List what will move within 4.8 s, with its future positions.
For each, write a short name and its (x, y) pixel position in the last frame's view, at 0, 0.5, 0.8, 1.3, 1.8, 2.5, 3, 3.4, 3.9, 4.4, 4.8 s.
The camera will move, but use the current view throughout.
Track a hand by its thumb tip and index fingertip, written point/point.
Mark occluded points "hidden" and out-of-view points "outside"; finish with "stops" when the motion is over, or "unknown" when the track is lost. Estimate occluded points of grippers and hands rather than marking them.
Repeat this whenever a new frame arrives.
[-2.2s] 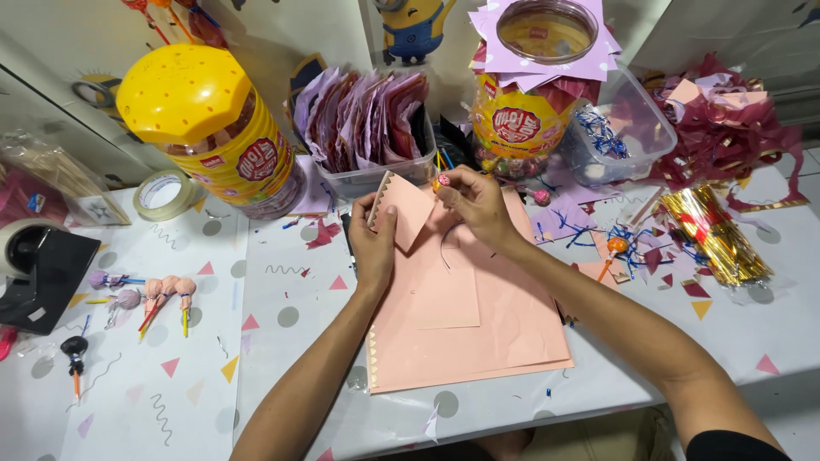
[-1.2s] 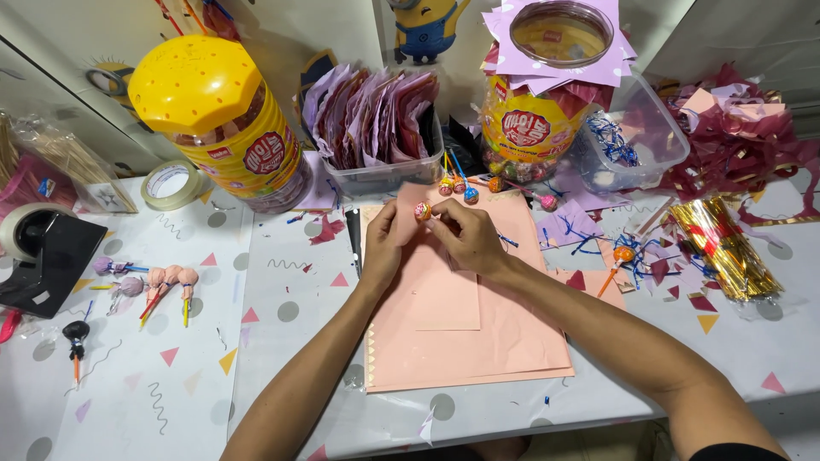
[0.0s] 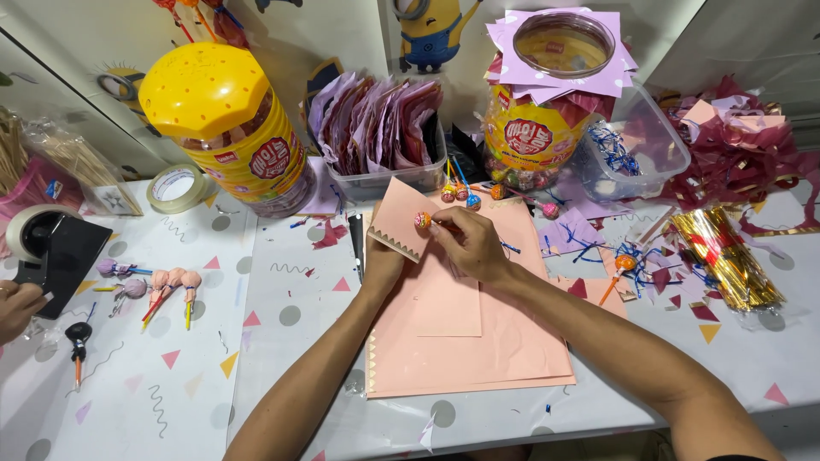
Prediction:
pink paper square with zigzag edge: (404, 220) (421, 206) (415, 209) (428, 218) (417, 211) (413, 210) (412, 212) (415, 212) (437, 216) (435, 225) (436, 236)
lollipop with orange stick: (424, 220) (429, 212) (425, 213) hidden hidden (442, 219) hidden hidden hidden hidden hidden
left hand: (416, 235)/(398, 206) (410, 219)/(420, 196) (385, 209)/(406, 201) (422, 219)/(422, 209) (419, 215)/(417, 209) (415, 214)/(414, 208) (414, 212)/(411, 205) (426, 219)/(420, 207) (423, 228)/(429, 202) (432, 244)/(430, 218) (436, 246)/(436, 232)
right hand: (431, 226)/(431, 218) (436, 218)/(434, 213) (436, 219)/(436, 214) (436, 223)/(435, 221) (438, 218)/(435, 217) (456, 201)/(435, 198) (431, 219)/(432, 223) (429, 222)/(430, 219) (439, 221)/(439, 222) (440, 225)/(441, 227) (438, 237)/(441, 239)

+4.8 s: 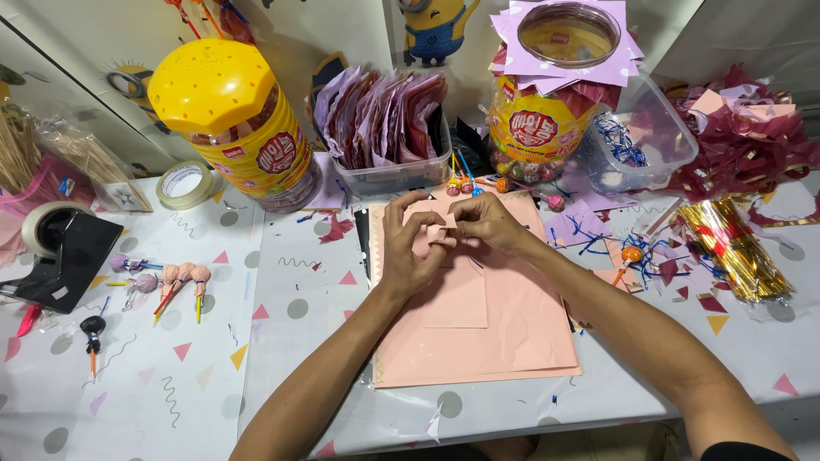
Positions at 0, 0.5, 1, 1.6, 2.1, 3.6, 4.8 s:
pink paper square with zigzag edge: (441, 230) (452, 211) (439, 214) (437, 224) (440, 228) (428, 235) (441, 225)
left hand: (441, 240)/(441, 226) (461, 250)/(438, 195) (435, 233)/(435, 212) (436, 232)/(439, 222) (463, 252)/(457, 214) (438, 232)/(428, 236) (445, 224)/(443, 215)
right hand: (442, 232)/(446, 234) (450, 230)/(451, 229) (442, 219)/(446, 221) (441, 226)/(444, 227) (446, 230)/(450, 233) (433, 238)/(428, 227) (447, 229)/(442, 219)

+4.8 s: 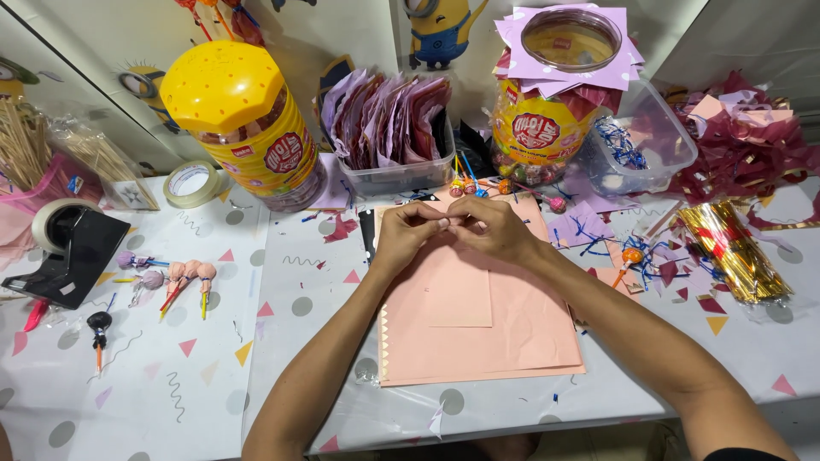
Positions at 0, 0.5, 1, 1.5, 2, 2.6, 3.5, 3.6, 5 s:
pink paper square with zigzag edge: (443, 224) (446, 221) (440, 223) (447, 221) (453, 217) (444, 208) (430, 195) (428, 196) (437, 205)
blue twist tie: (518, 222) (518, 222) (518, 222) (518, 222) (518, 222) (518, 222) (518, 222) (518, 222) (446, 209)
left hand: (447, 223)/(446, 214) (452, 221)/(450, 219) (446, 219)/(449, 219) (459, 229)/(449, 219) (450, 219)/(449, 223) (447, 217)/(444, 224) (427, 202)/(435, 217) (425, 202)/(433, 217) (438, 211)/(447, 226)
right hand: (449, 228)/(445, 218) (451, 202)/(450, 206) (450, 218)/(443, 213) (452, 218)/(448, 209) (450, 221)/(447, 211) (445, 211)/(452, 212) (641, 88)/(640, 111) (593, 151)/(590, 161) (442, 212)/(431, 192)

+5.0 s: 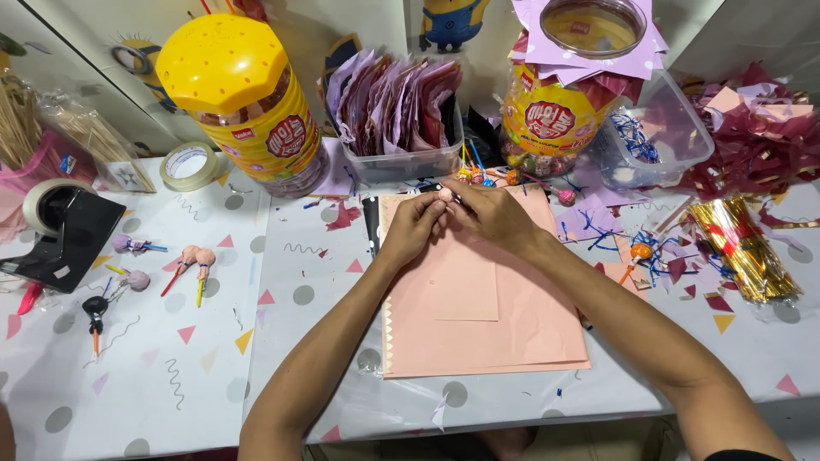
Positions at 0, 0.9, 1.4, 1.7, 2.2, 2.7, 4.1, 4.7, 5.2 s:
pink paper square with zigzag edge: (445, 195) (445, 195) (454, 198) (455, 198) (446, 189) (459, 182) (443, 188) (456, 210) (434, 198)
lollipop with orange stick: (445, 197) (444, 198) (454, 201) (455, 201) (446, 192) (459, 185) (444, 200) (439, 201) (435, 201)
left hand: (446, 200)/(454, 216) (443, 201)/(447, 195) (449, 206)/(445, 193) (452, 205)/(447, 190) (442, 196)/(441, 199) (449, 202)/(454, 196) (449, 198)/(441, 180) (450, 209)/(462, 204) (436, 199)/(432, 188)
right hand: (450, 202)/(440, 180) (453, 198)/(448, 192) (450, 199)/(445, 199) (449, 200)/(446, 196) (449, 202)/(446, 207) (454, 194)/(454, 199) (452, 200)/(451, 202) (460, 209)/(459, 217) (455, 200)/(445, 190)

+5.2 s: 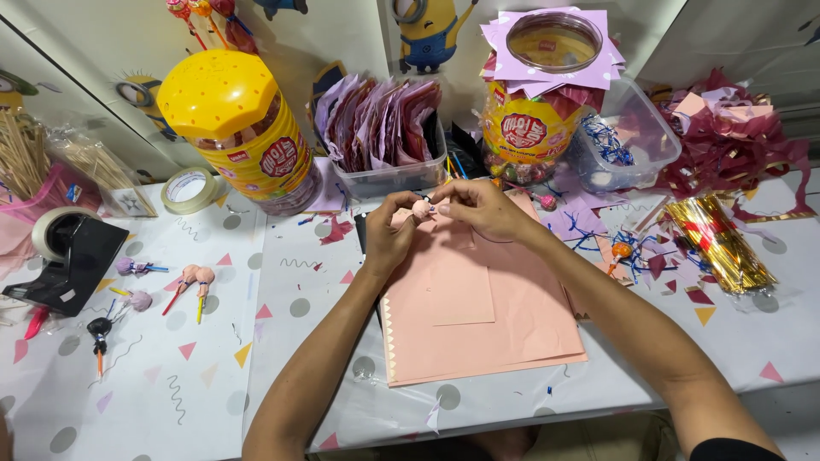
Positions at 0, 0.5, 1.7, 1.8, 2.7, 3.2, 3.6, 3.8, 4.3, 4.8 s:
pink paper square with zigzag edge: (422, 209) (426, 209) (426, 210) (430, 215) (405, 190) (391, 185) (214, 238) (215, 248) stops
lollipop with orange stick: (423, 211) (428, 212) (428, 214) (430, 217) (410, 197) (392, 187) (213, 241) (214, 252) stops
blue twist tie: (433, 209) (432, 216) (431, 219) (439, 219) (417, 198) hidden hidden hidden hidden hidden
blue lollipop with blue stick: (461, 172) (461, 172) (461, 172) (461, 172) (461, 172) (461, 172) (461, 172) (461, 172) (450, 186) (463, 188)
left hand: (423, 210)/(418, 199) (433, 216)/(424, 199) (436, 220)/(422, 206) (436, 219)/(427, 208) (415, 199)/(404, 177) (404, 195)/(392, 162) (218, 253)/(211, 235) (217, 259)/(208, 245) (415, 242)/(414, 222) (432, 224)/(422, 208)
right hand: (442, 209)/(431, 201) (438, 213)/(437, 213) (439, 213)/(438, 216) (443, 213)/(440, 219) (439, 209)/(427, 190) (438, 214)/(430, 201) (435, 215)/(428, 208) (464, 187)/(455, 179) (471, 213)/(461, 198) (469, 200)/(467, 174)

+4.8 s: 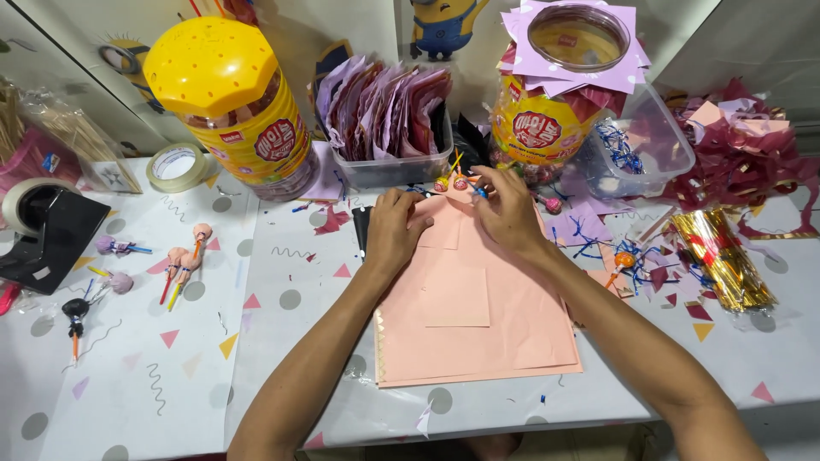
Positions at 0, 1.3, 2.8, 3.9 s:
plain pink paper square: (439, 224) (441, 195) (459, 208) (455, 211)
left hand: (432, 218)/(422, 201) (436, 205)/(435, 186) (453, 215)/(444, 186) (449, 216)/(442, 179)
right hand: (473, 196)/(474, 170) (453, 218)/(451, 212) (460, 211)/(459, 209) (452, 218)/(457, 219)

